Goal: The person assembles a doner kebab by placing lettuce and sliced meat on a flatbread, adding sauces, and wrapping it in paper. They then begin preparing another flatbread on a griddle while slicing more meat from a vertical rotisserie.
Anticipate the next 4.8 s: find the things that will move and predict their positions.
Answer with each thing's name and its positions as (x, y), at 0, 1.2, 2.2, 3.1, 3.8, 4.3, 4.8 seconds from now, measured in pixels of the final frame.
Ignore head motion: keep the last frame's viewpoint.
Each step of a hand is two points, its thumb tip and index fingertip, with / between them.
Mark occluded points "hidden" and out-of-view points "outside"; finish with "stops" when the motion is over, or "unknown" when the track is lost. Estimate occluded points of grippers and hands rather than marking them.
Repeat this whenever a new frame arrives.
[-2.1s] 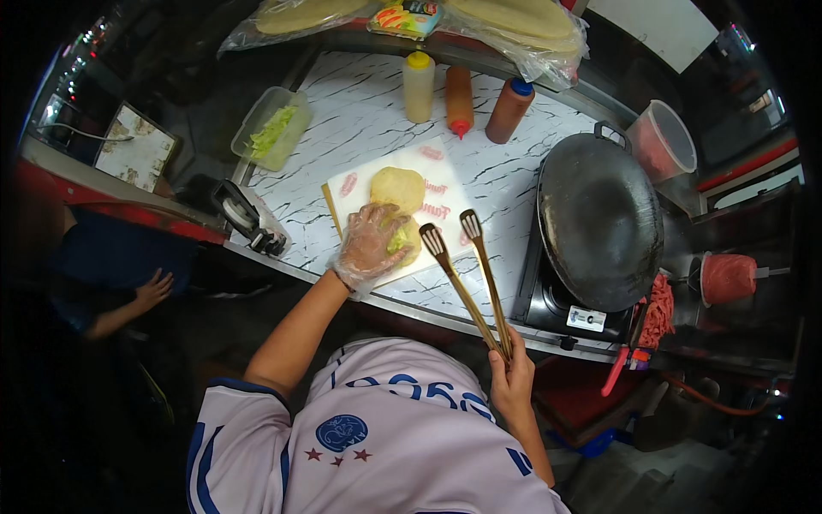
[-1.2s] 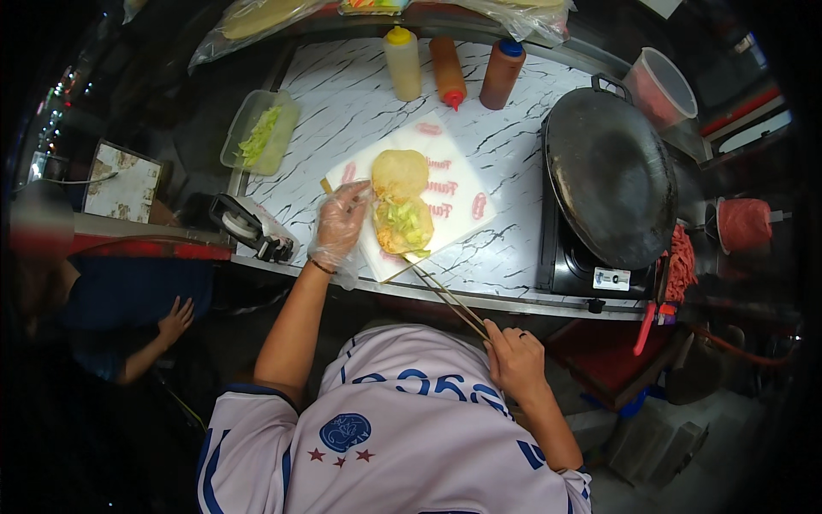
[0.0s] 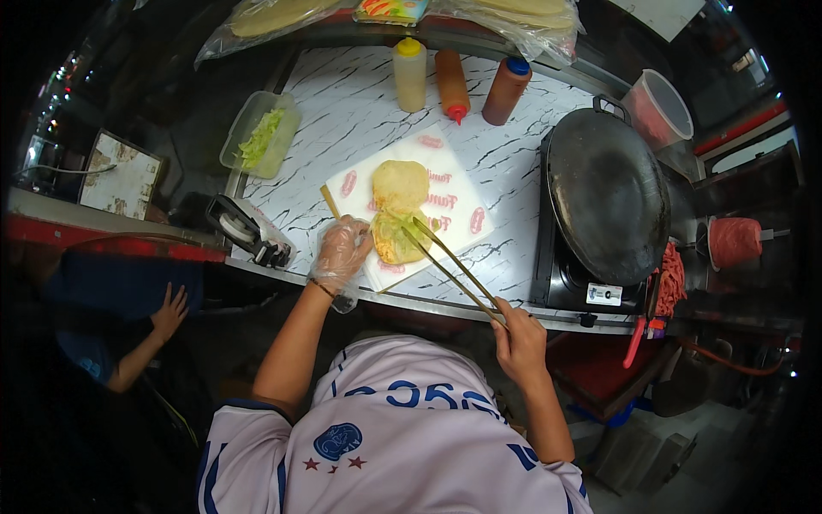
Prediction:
gold metal tongs: (455, 270) (635, 259) (650, 201) (709, 212) (452, 237) (461, 242) (487, 241)
portion of sliced red meat: hidden hidden (661, 182) (687, 171) (400, 235) (397, 242) (411, 230)
left hand: (368, 238)/(365, 229) (394, 243)/(393, 209) (397, 221)/(380, 188) (342, 231)/(333, 212) (375, 226)/(383, 205) (378, 218)/(389, 198) (393, 220)/(393, 207)
right hand: (496, 325)/(500, 302) (620, 337)/(647, 313) (667, 228)/(660, 229) (720, 259)/(716, 251) (498, 255)/(495, 245) (515, 255)/(509, 239) (545, 270)/(534, 245)

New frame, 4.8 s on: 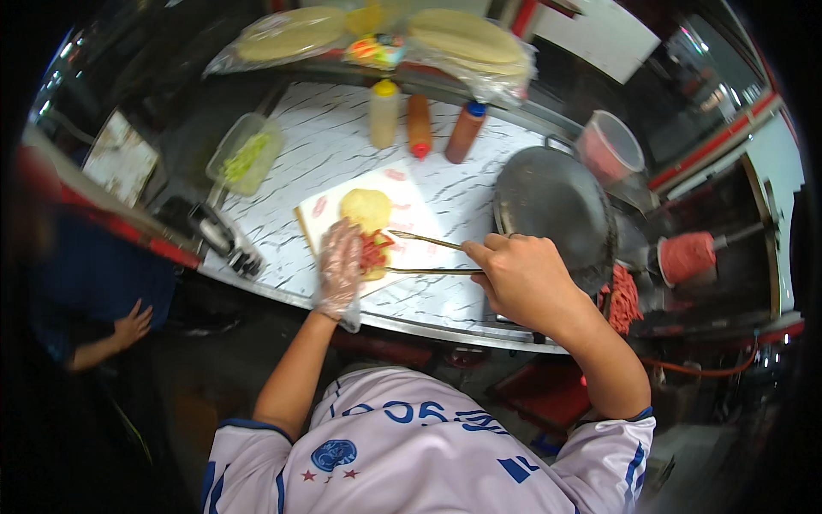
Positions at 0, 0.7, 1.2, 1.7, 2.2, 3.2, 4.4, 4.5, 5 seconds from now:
gold metal tongs: (439, 256) (628, 309) (626, 297) stops
red sauce bottle with blue cap: (465, 132) (465, 132) (465, 132) (465, 132) (465, 148) (407, 159) (430, 180) (442, 161) (468, 139)
left hand: (357, 242)/(358, 231) (347, 214)/(340, 196) (283, 300)/(290, 301) (260, 363)/(261, 361) (233, 396)/(234, 389) (263, 426)/(266, 420) (250, 390)/(255, 386) (251, 385)/(253, 381) (256, 397)/(259, 388)
right hand: (491, 277)/(480, 256) (630, 338)/(640, 327) (627, 330)/(640, 319) (413, 223)/(449, 196) (431, 177)/(465, 169) (395, 167)/(418, 138) (446, 162)/(448, 161) (460, 150)/(446, 147) (447, 158)/(450, 159)

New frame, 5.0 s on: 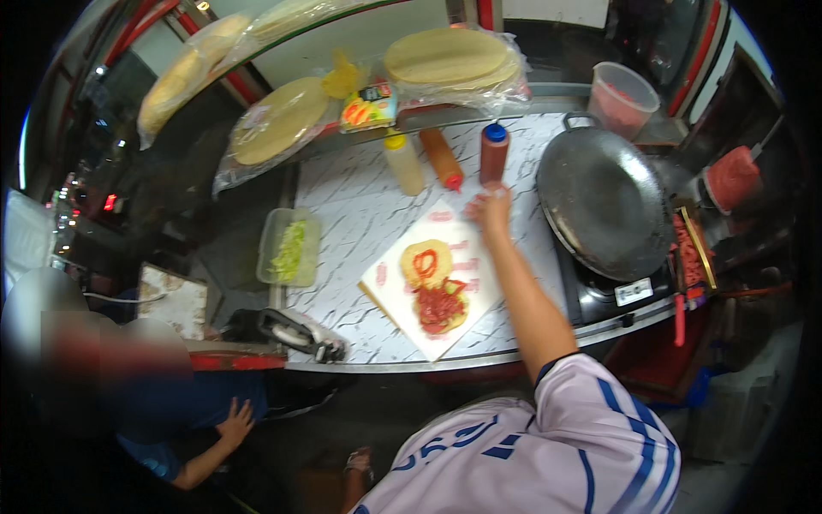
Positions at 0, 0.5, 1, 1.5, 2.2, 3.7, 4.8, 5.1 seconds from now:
orange sauce bottle with red cap: (441, 158) (459, 194) (510, 262) (499, 260) (484, 277) (464, 230) (448, 211) (469, 220)
left hand: (373, 454)/(374, 445) (373, 413)/(374, 405) (369, 420)/(370, 419) (375, 451)/(374, 453) (374, 431)/(378, 433) (373, 435)/(376, 430) (375, 443)/(377, 437) (376, 447)/(377, 442)
right hand: (480, 178)/(482, 176) (451, 218)/(474, 181) (500, 275)/(509, 237) (484, 282)/(503, 233) (481, 280)/(494, 244) (455, 242)/(465, 199) (437, 223)/(452, 182) (452, 234)/(463, 193)

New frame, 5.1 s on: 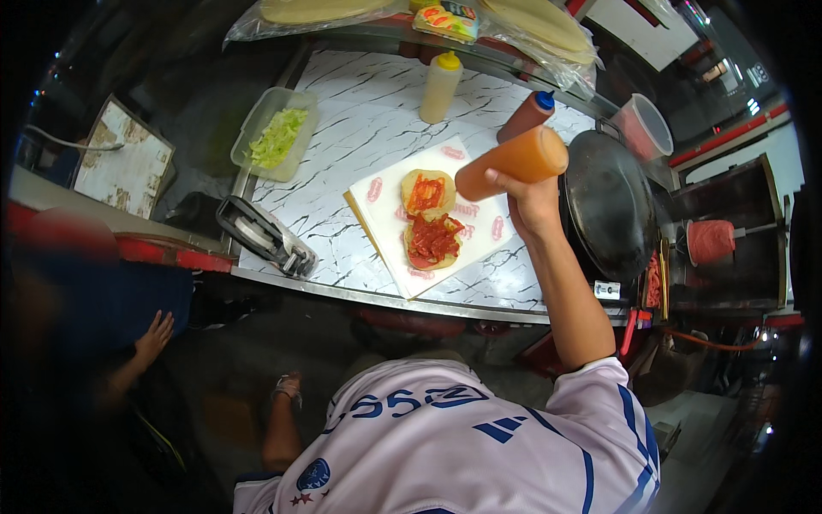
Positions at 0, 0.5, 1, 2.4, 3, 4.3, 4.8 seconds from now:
orange sauce bottle with red cap: (510, 164) (509, 171) (588, 154) (495, 164) (525, 232) (570, 153) (563, 140)
left hand: (296, 380)/(297, 375) (291, 366)/(294, 365) (293, 374)/(294, 375) (287, 371)/(291, 367) (288, 361)/(291, 357) stops
right hand: (483, 172)/(505, 139) (462, 183)/(485, 150) (515, 152)/(540, 119) (452, 171)/(479, 139) (481, 245)/(506, 214) (524, 171)/(554, 133) (518, 159)/(543, 124)

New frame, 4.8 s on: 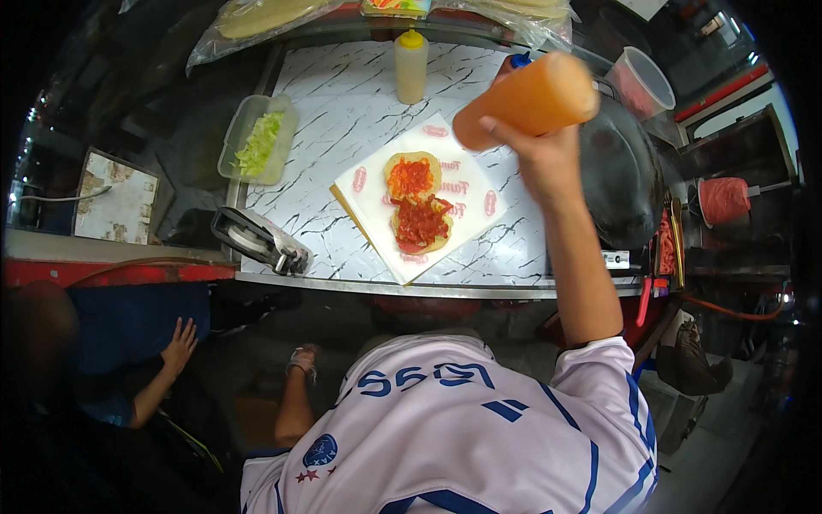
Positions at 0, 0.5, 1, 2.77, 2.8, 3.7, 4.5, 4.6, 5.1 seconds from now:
orange sauce bottle with red cap: (524, 103) (522, 103) (539, 127) (450, 36) stops
mayonnaise bottle with yellow cap: (411, 67) (411, 67) (411, 67) (406, 74) (403, 72) (575, 140) (500, 185) (487, 201) (485, 183)
left hand: (309, 354)/(313, 347) (314, 357)/(318, 350) (313, 351)/(318, 345) (309, 365)/(310, 357) (308, 364)/(310, 356) (307, 358)/(311, 351) (309, 368)/(311, 364) stops
right hand: (489, 130)/(513, 89) (485, 131)/(513, 89) (500, 155)/(521, 111) (409, 92)/(421, 66) (403, 98)/(414, 71) (522, 178)/(545, 121) (503, 196)/(519, 160) (502, 197)/(519, 158) (489, 196)/(509, 152)

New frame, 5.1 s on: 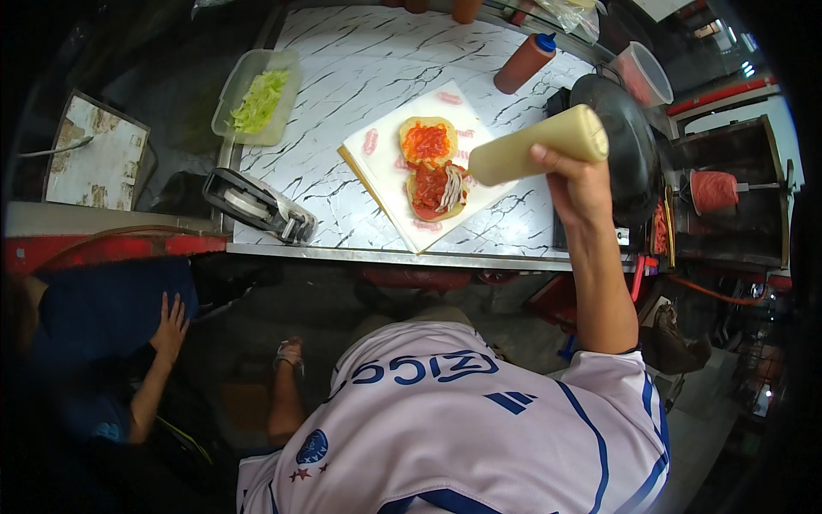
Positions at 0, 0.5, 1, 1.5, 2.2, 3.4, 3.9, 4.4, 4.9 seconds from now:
mayonnaise bottle with yellow cap: (536, 148) (504, 149) (537, 112) (519, 108) (490, 83) (544, 300) (540, 235) (400, 48) (409, 44)
left hand: (296, 346)/(298, 343) (299, 345)/(301, 344) (302, 346)/(304, 347) (307, 348)/(309, 349) (311, 356)/(311, 353) (298, 310)/(297, 311) (299, 333)/(300, 330) (312, 335)/(315, 337) (411, 112)/(410, 107)
right hand: (524, 163)/(543, 123) (505, 146)/(524, 108) (531, 111)/(545, 86) (520, 100)/(537, 73) (480, 92)/(495, 59) (538, 332)/(551, 298) (537, 263)/(552, 218) (398, 51)/(422, 32) (486, 237)/(491, 217)

